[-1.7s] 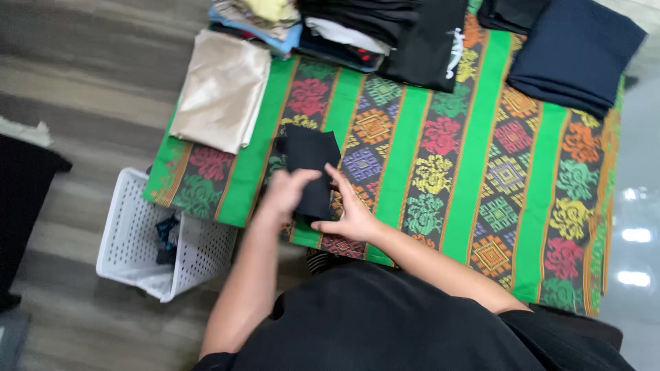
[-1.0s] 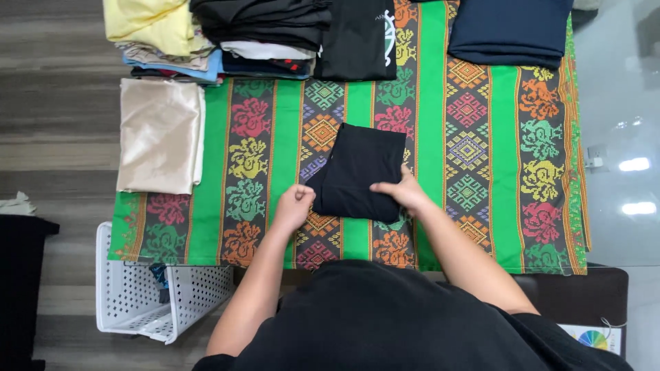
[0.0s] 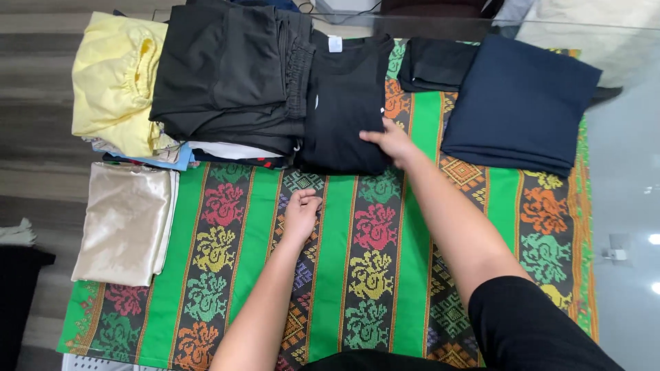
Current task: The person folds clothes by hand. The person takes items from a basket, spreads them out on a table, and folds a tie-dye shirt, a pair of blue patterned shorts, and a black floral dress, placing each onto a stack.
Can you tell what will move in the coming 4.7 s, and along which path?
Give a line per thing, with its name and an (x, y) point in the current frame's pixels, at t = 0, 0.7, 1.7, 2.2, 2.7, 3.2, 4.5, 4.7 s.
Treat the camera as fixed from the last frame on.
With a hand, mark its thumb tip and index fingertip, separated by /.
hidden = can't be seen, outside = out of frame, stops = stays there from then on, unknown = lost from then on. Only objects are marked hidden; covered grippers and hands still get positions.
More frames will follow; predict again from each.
small folded black garment: (345, 129) (354, 143) stops
gray tie-dye shirt: hidden hidden hidden hidden (159, 302) (159, 302) (152, 317) (163, 311)
left hand: (319, 198)/(314, 191) (337, 171)/(319, 168) (323, 175)/(319, 176) (262, 250)/(265, 244) outside outside outside outside
right hand: (360, 134)/(363, 121) (372, 130)/(380, 128) (355, 185)/(353, 139) (355, 192)/(353, 147) outside outside (127, 342)/(125, 335) (151, 339)/(153, 333)

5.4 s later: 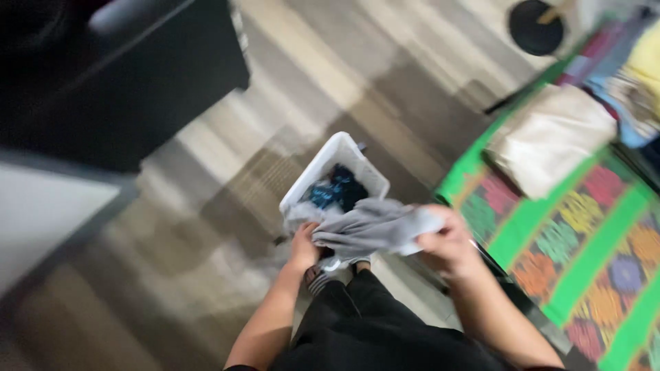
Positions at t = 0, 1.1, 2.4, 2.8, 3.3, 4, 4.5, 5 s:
gray tie-dye shirt: (363, 229) (583, 334) outside outside outside outside outside outside
left hand: (321, 237)/(318, 222) outside outside outside outside outside outside outside
right hand: (420, 240)/(408, 223) outside outside outside outside outside outside outside

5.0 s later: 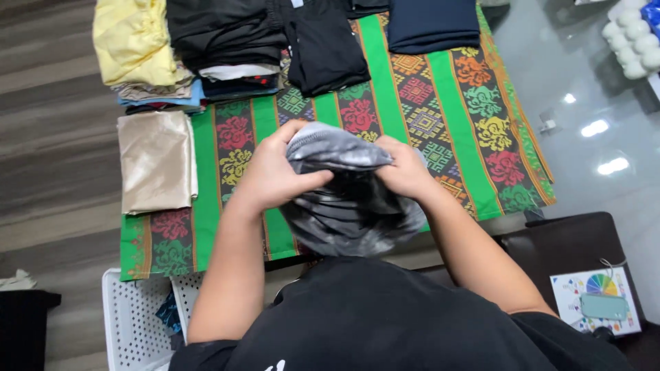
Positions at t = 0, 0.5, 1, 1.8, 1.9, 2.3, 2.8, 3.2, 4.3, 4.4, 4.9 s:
gray tie-dye shirt: (349, 191) (383, 165) (320, 186) (368, 173) (350, 184) (344, 190) (359, 172) (338, 189) (361, 165) (362, 164) (376, 156)
left hand: (329, 177)/(323, 137) (317, 171)/(321, 164) (298, 176)/(315, 141) (273, 188)/(287, 189) (266, 183)/(286, 179) (285, 172)/(305, 157) (294, 204)/(324, 175) (263, 185)/(307, 167) (290, 163)/(311, 162) (294, 159)/(312, 156) (331, 186)/(323, 169)
right hand: (369, 165)/(361, 157) (469, 107)/(433, 103) (383, 166)/(374, 144) (516, 64)/(484, 75) (438, 137)/(448, 140) (351, 176)/(349, 173) (391, 87)/(381, 97) (353, 192)/(348, 186) (332, 222)/(326, 193) (321, 227)/(322, 187) (346, 170)/(336, 164)

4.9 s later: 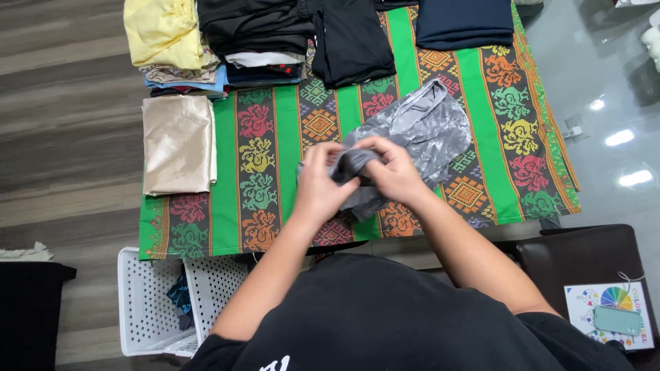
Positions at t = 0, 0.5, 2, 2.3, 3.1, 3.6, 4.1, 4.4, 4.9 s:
gray tie-dye shirt: (397, 146) (404, 146) (482, 90) (427, 144) (463, 113) (445, 131) (481, 143) (509, 213) (411, 133)
left hand: (347, 175)/(340, 157) (265, 162)/(264, 154) (323, 65)/(331, 40) (267, 121)/(271, 110) (248, 104)/(246, 91) (358, 160)/(366, 151) (411, 174)/(433, 158) (413, 160)/(420, 156) (321, 46)/(328, 44)
right hand: (364, 159)/(354, 152) (534, 97)/(533, 85) (542, 156)/(562, 139) (508, 203)/(513, 196) outside (414, 201)/(429, 168) (438, 186)/(435, 181) (615, 261)/(594, 236) (478, 223)/(483, 214)

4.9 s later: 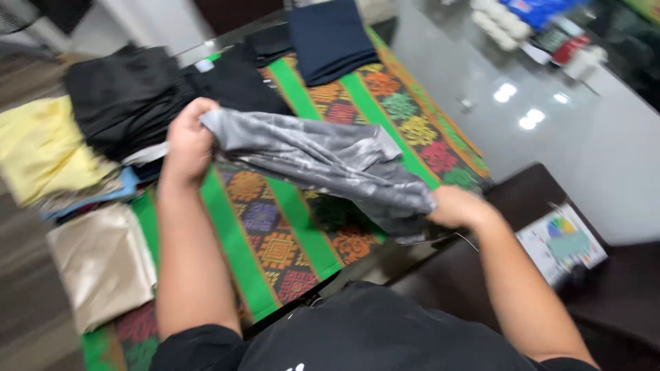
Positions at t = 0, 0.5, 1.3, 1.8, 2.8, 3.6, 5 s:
gray tie-dye shirt: (330, 163) (283, 106) (304, 178) (297, 171) (306, 187) (299, 180) (309, 193)
left hand: (216, 122)/(222, 118) (40, 228)/(42, 221) (221, 306)/(216, 302) (183, 309)/(173, 300) (207, 262)/(194, 267) (179, 233)/(174, 249) (237, 219)/(214, 223)
right hand: (424, 213)/(426, 203) outside (414, 172)/(417, 160) (441, 154)/(436, 149) (433, 177)/(442, 167) (343, 140)/(345, 133) (373, 120)/(374, 119)

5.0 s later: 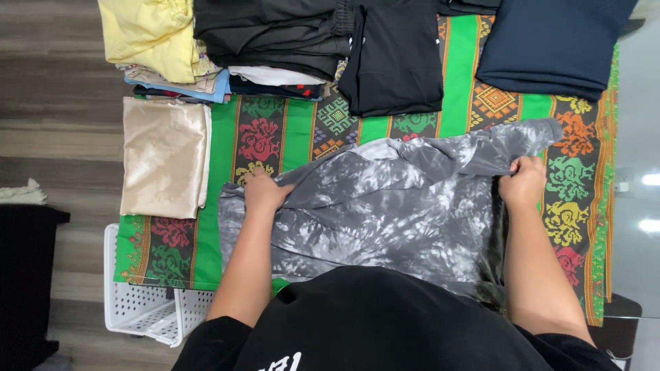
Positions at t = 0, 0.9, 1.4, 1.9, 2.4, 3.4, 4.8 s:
gray tie-dye shirt: (379, 211) (375, 186) (370, 196) (369, 196) (374, 202) (373, 220) (374, 227)
left hand: (289, 189)/(264, 179) (237, 161)/(218, 152) (234, 257)/(216, 263) (206, 268)/(206, 271) (213, 267)/(217, 268) (164, 269)/(172, 266) (163, 297)/(172, 297)
right hand: (512, 172)/(514, 174) (495, 132)/(512, 96) (504, 231)/(523, 219) (515, 285)/(524, 292) (500, 302)/(509, 310) (629, 328)/(619, 325) (611, 356)/(591, 347)

